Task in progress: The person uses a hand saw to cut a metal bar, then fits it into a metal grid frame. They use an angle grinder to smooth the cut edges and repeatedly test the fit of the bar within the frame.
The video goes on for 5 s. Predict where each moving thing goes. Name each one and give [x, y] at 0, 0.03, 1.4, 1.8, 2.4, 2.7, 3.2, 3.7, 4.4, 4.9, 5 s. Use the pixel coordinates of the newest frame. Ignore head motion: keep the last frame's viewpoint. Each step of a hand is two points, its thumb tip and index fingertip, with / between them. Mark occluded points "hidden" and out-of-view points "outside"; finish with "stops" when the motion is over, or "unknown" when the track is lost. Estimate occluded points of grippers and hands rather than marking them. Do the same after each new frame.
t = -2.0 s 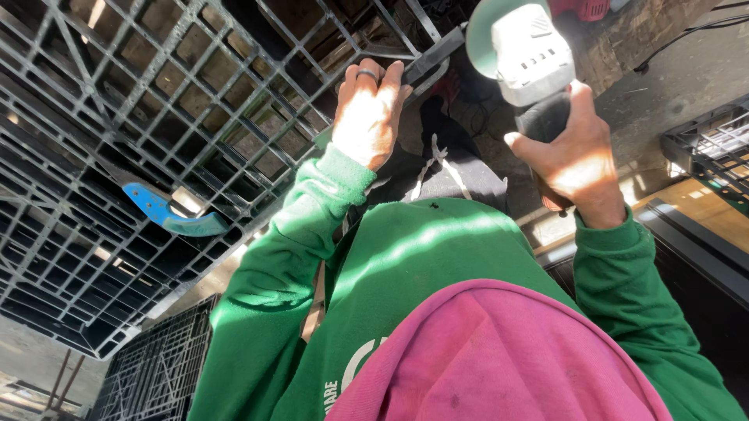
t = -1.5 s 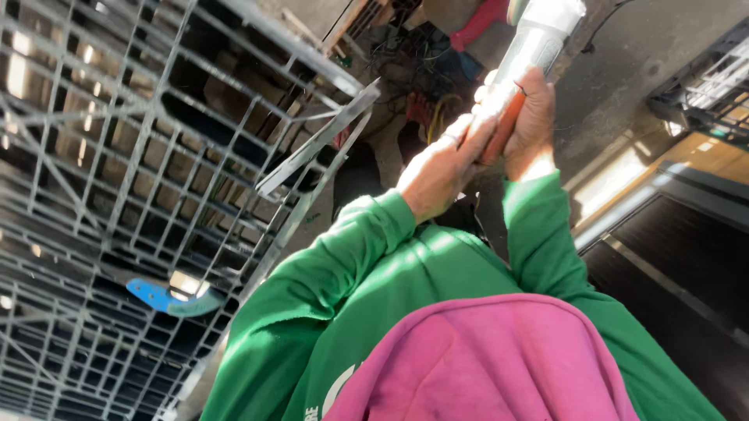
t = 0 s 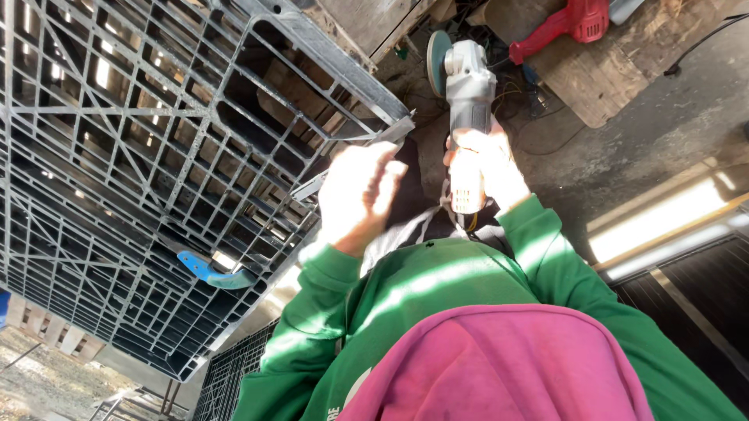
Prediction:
angle grinder with orange handle: [469, 119] [468, 119] [419, 117] [468, 117] [661, 39] [666, 41] [658, 33] [368, 265] stops
long gray bar: [351, 157] [371, 148] [359, 146] [338, 117] [296, 162] [318, 159] [378, 138] [381, 130] [351, 234] [300, 293] [302, 313]
left hand: [399, 177]/[393, 154] [386, 171]/[374, 148] [368, 163]/[337, 120] [377, 138]/[353, 129] [353, 138]/[334, 138] [363, 137]/[348, 133] [380, 131]/[364, 120] [374, 146]/[360, 139] [333, 295]/[333, 281] [299, 352]/[298, 338] [293, 364]/[293, 351]
right hand: [461, 135]/[462, 124] [459, 133]/[459, 126] [421, 125]/[419, 107] [527, 146]/[508, 102] [661, 20]/[691, 17] [660, 20]/[692, 29] [633, 41]/[659, 21] [470, 99]/[459, 88] [319, 251]/[320, 251] [274, 307]/[283, 311] [276, 324]/[288, 326]

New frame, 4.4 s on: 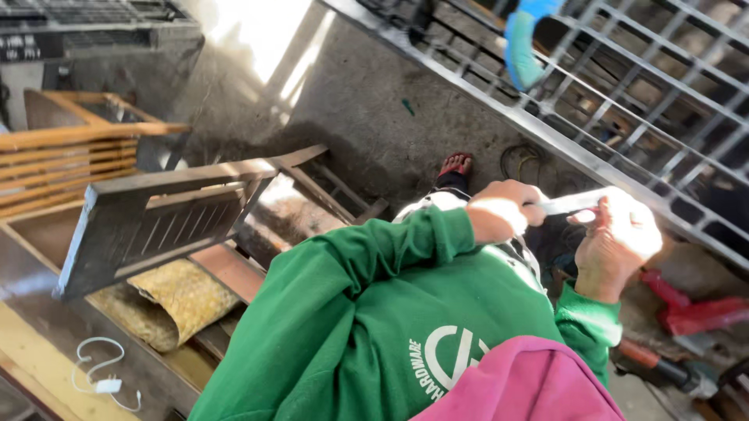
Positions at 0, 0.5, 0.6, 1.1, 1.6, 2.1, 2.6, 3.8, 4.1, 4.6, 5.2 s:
long gray bar: [570, 203] [423, 132] [382, 134] [354, 91] [331, 2] outside outside outside outside outside [285, 8]
left hand: [545, 217]/[547, 207] [420, 169]/[422, 156] [387, 158]/[395, 149] [347, 96]/[359, 90] outside/[303, 6] outside outside outside outside outside outside
right hand: [615, 198]/[613, 197] [490, 125]/[486, 140] [465, 131]/[460, 149] [380, 137]/[386, 114] [363, 42]/[363, 21] [361, 28]/[361, 2] [352, 16]/outside [353, 32]/[352, 11] [353, 34]/[353, 12] [348, 16]/outside [311, 50]/[318, 25]

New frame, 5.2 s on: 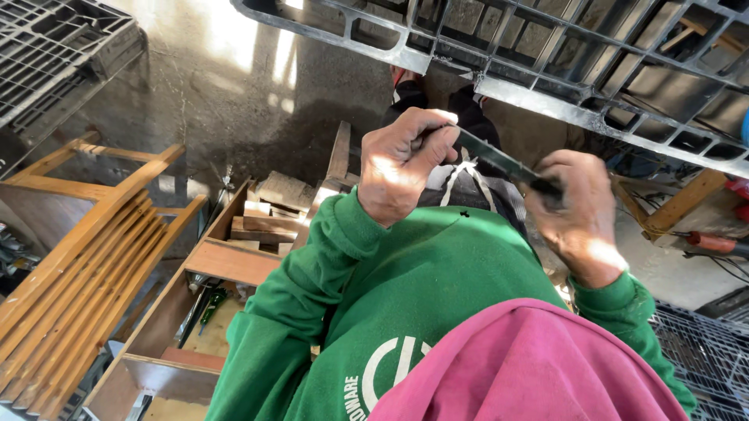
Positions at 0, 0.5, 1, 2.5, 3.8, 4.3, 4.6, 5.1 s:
long gray bar: [506, 165] [465, 192] [499, 139] [527, 98] [511, 97] [522, 92] [528, 93] [530, 96]
left hand: [456, 139]/[458, 125] [371, 110]/[369, 101] [438, 120]/[442, 118] [488, 76]/[487, 67] [450, 118]/[454, 104] [482, 73]/[480, 64] [495, 66]/[484, 73] [487, 67]/[478, 79]
right hand: [523, 185]/[538, 163] [467, 198]/[457, 174] [492, 161]/[504, 134] [516, 111]/[525, 93] [518, 113]/[521, 96] [523, 109]/[522, 90] [525, 113]/[526, 93] [524, 111]/[527, 96]

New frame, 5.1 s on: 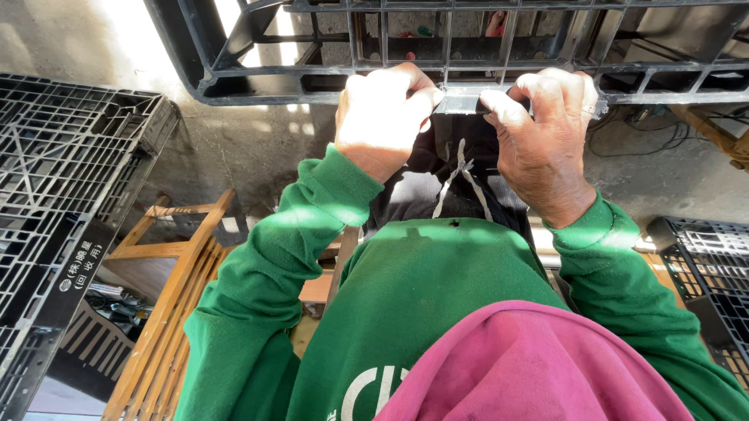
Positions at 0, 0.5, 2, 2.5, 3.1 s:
long gray bar: [491, 102] [502, 147] outside outside [685, 28]
hand saw with blue handle: hidden outside [734, 187] outside outside
left hand: [435, 89]/[431, 102] [444, 125]/[423, 120] [639, 81]/[622, 93] [659, 67]/[648, 74] [586, 74]/[576, 71]
right hand: [495, 113]/[489, 102] [495, 148]/[500, 136] [718, 222]/outside [748, 211]/outside outside

